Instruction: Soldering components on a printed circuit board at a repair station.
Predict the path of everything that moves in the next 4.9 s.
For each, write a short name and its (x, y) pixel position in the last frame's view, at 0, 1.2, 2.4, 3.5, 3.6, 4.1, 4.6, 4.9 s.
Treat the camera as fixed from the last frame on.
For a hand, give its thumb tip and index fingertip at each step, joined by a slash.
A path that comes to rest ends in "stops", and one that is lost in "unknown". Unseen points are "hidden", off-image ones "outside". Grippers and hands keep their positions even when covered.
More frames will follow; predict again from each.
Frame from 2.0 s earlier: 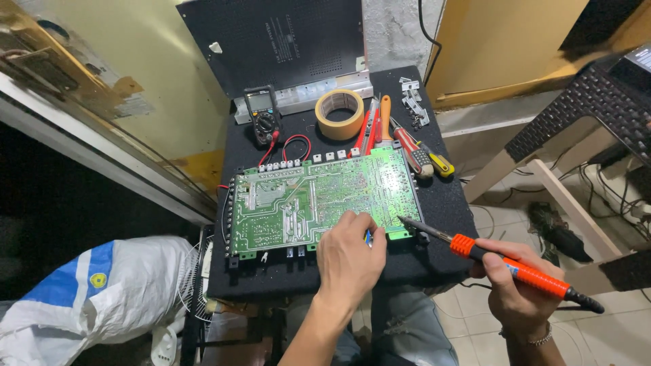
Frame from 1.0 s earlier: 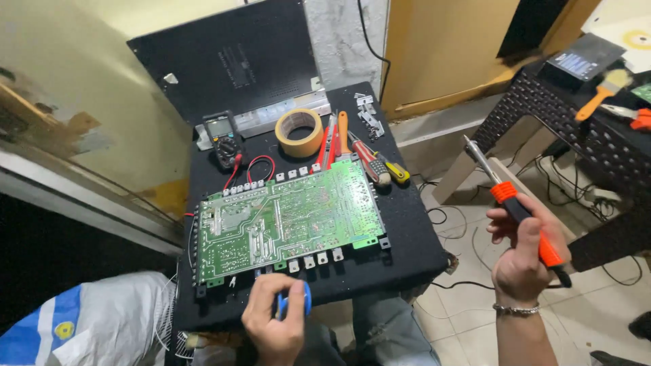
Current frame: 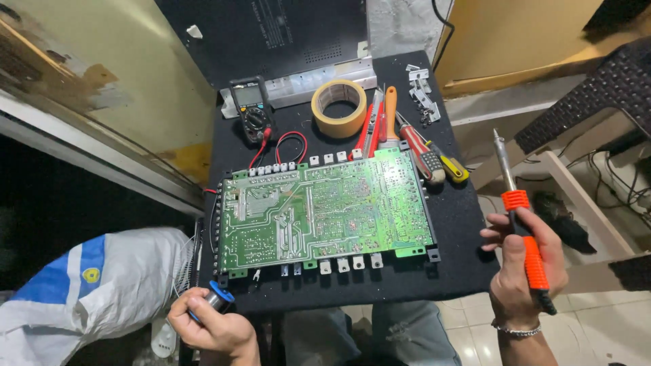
orange-handled soldering iron: (520, 218) (517, 268) (511, 278) (573, 257) (588, 247) (495, 218) (478, 215) (474, 216)
right hand: (513, 234)/(525, 209) (533, 276)/(526, 254) (523, 276)/(512, 259) (590, 266)/(590, 247) (590, 254)/(601, 238) (481, 234)/(495, 210) (445, 247)/(476, 213) (440, 255)/(474, 215)

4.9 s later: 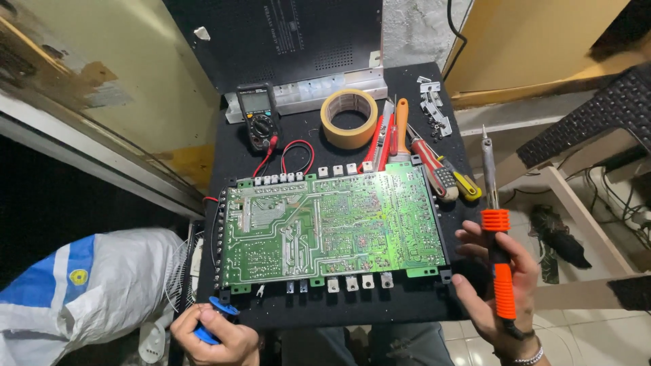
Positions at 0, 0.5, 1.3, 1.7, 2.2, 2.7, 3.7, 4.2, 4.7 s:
orange-handled soldering iron: (497, 238) (484, 239) (512, 236) (526, 116) (482, 132) (463, 118) (434, 144) (431, 156) (429, 163)
blue spool of solder wire: (216, 320) (215, 319) (174, 299) (153, 160) (192, 158) (202, 163) (201, 161) (201, 163) (182, 156)
left hand: (198, 312)/(206, 309) (200, 310)/(206, 309) (139, 299)/(159, 296) (131, 147)/(142, 149) (179, 144)/(185, 150) (193, 149)/(196, 156) (192, 150)/(195, 157) (191, 151)/(195, 159) (171, 134)/(179, 143)
right hand: (459, 277)/(498, 237) (453, 284)/(482, 240) (476, 273)/(513, 231) (544, 117)/(538, 100) (504, 127)/(485, 127) (481, 99)/(471, 115) (443, 124)/(434, 136) (439, 135)/(434, 145) (435, 141)/(429, 152)

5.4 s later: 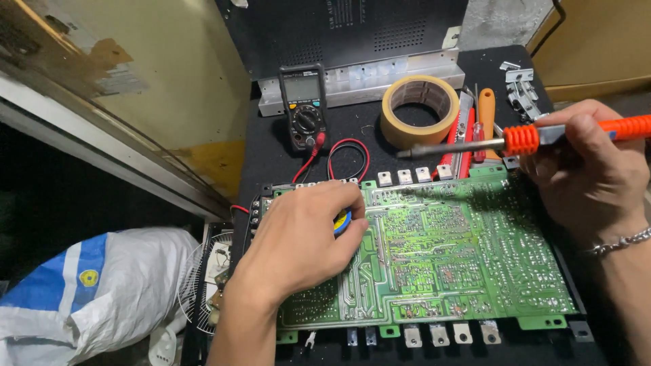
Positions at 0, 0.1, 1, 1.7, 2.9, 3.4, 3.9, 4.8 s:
orange-handled soldering iron: (546, 135) (547, 124) (526, 176) (519, 184) stops
blue spool of solder wire: (340, 221) (341, 224) (348, 235) (351, 238) stops
left hand: (359, 223)/(351, 222) (355, 225)/(351, 226) (362, 240)/(355, 240) stops
right hand: (573, 116)/(544, 130) (558, 125)/(552, 117) (520, 161)/(519, 163) (514, 167)/(511, 171) stops

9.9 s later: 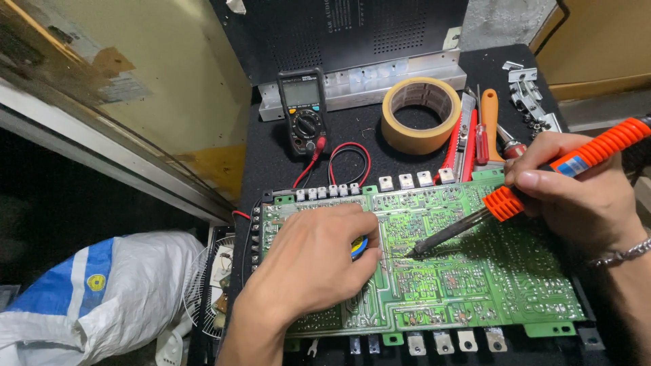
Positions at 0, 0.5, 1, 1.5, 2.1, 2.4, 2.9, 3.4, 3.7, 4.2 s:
orange-handled soldering iron: (525, 190) (525, 190) (527, 189) (525, 189) (524, 189) (524, 189) (524, 189) (525, 188) (531, 183) (533, 178)
right hand: (519, 178)/(520, 182) (520, 179)/(522, 181) (524, 175)/(523, 177) (520, 176)/(520, 179) (518, 176)/(519, 178) (519, 176)/(521, 179) (517, 175)/(519, 181) (521, 176)/(521, 177) (528, 168)/(522, 169) (530, 160)/(526, 169)

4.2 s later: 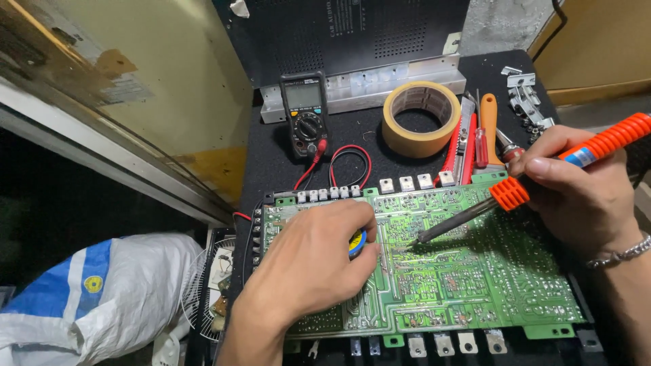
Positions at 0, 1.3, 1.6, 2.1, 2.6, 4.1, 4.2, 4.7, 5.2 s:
blue spool of solder wire: (356, 242) (372, 258) stops
left hand: (368, 245)/(362, 245) (388, 251)/(375, 248) stops

